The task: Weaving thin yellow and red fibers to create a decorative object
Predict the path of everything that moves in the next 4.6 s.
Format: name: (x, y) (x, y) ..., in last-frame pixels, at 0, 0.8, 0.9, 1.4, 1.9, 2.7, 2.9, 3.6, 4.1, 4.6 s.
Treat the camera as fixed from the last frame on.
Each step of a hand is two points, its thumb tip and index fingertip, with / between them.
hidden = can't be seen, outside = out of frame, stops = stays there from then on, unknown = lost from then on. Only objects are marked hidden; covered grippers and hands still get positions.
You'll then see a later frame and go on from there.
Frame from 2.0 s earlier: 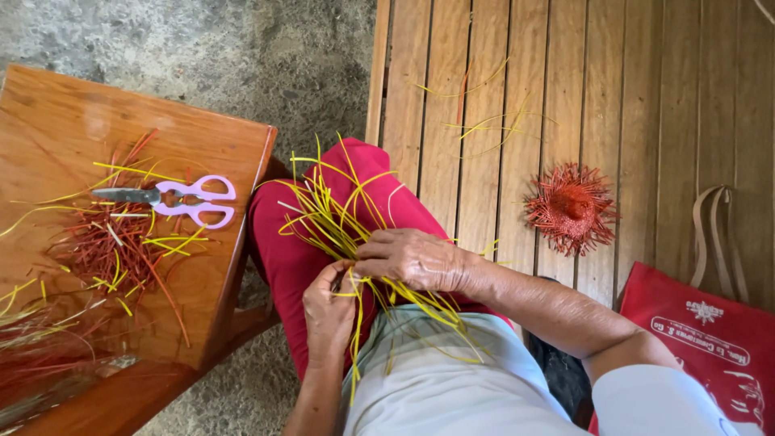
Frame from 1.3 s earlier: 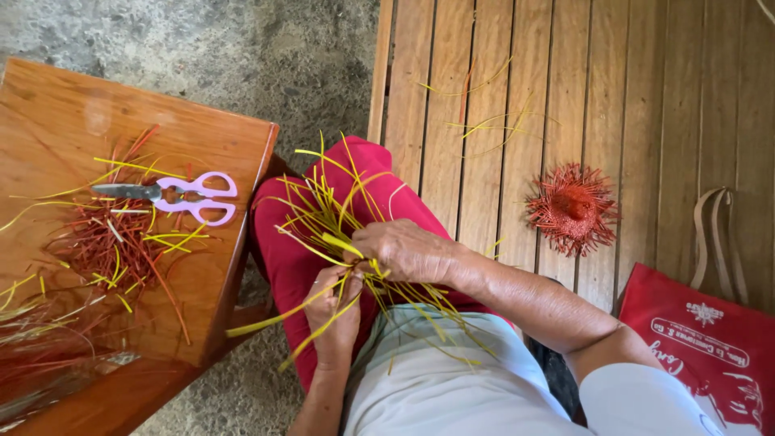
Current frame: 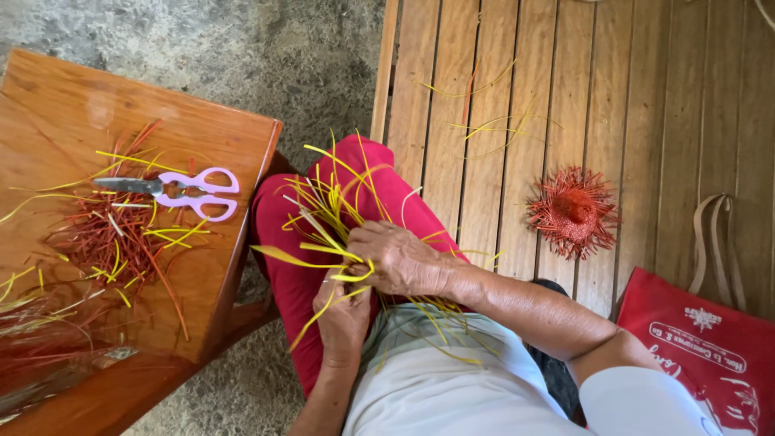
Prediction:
right hand: (348, 270)/(350, 260) (363, 272)/(358, 267) (365, 271)/(359, 269) (371, 284)/(358, 271) (361, 262)/(363, 260) (382, 284)/(371, 273) (374, 272)/(359, 258) (368, 267)/(356, 260) (370, 270)/(357, 263) (382, 264)/(373, 252)

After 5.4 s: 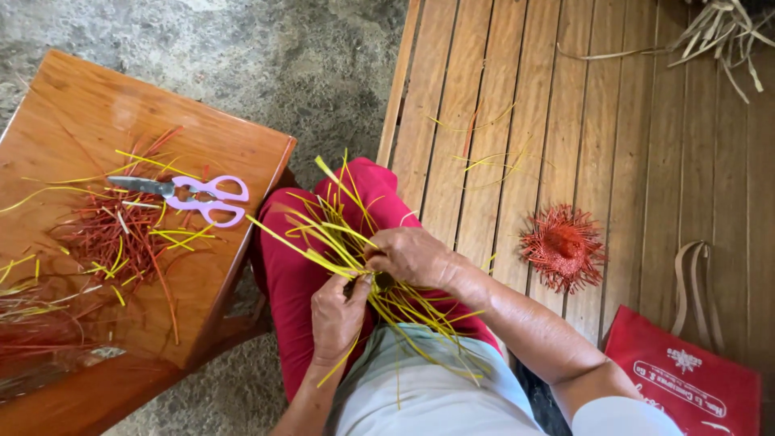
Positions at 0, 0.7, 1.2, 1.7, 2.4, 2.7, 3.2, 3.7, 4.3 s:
yellow woven fiber piece with loose strands: (369, 274) (371, 275) (372, 277) (366, 276) (381, 274) (386, 279) (382, 281) (383, 285) (386, 286)
left hand: (368, 280)/(364, 274) (370, 280)/(364, 274) (373, 279)/(368, 275) (369, 283)/(365, 274) (371, 278)/(371, 275) (375, 284)/(369, 278) (370, 284)/(366, 284) (367, 265)/(367, 275) (375, 298)/(369, 292)
right hand: (370, 265)/(371, 263) (399, 293)/(380, 274) (380, 284)/(377, 282) (361, 271)/(374, 277) (387, 297)/(395, 304) (399, 310)/(400, 306) (439, 326)/(437, 329) (409, 365)/(396, 347) (392, 339)/(393, 333)

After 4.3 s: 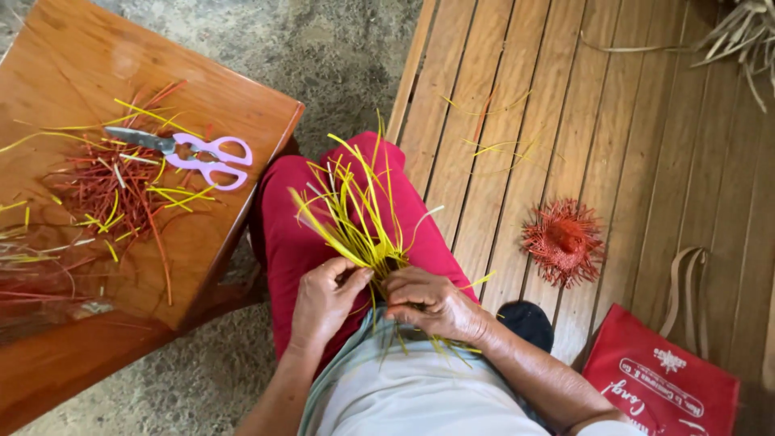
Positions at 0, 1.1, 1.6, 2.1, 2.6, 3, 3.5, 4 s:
yellow woven fiber piece with loose strands: (383, 264) (400, 271) (422, 290) (420, 300) (415, 311) (413, 318) (400, 291) (388, 262)
left hand: (369, 275)/(363, 269) (392, 300)/(371, 286) (415, 321)/(403, 316) (405, 322)/(369, 316) (410, 330)/(390, 321) (396, 340)/(365, 314) (384, 320)/(353, 273) (358, 310)/(343, 272)
right hand: (385, 317)/(387, 311) (417, 285)/(414, 278) (426, 291)/(421, 278) (425, 303)/(424, 290) (418, 314)/(417, 301) (427, 320)/(422, 309) (418, 319)/(413, 308) (411, 275)/(411, 277)

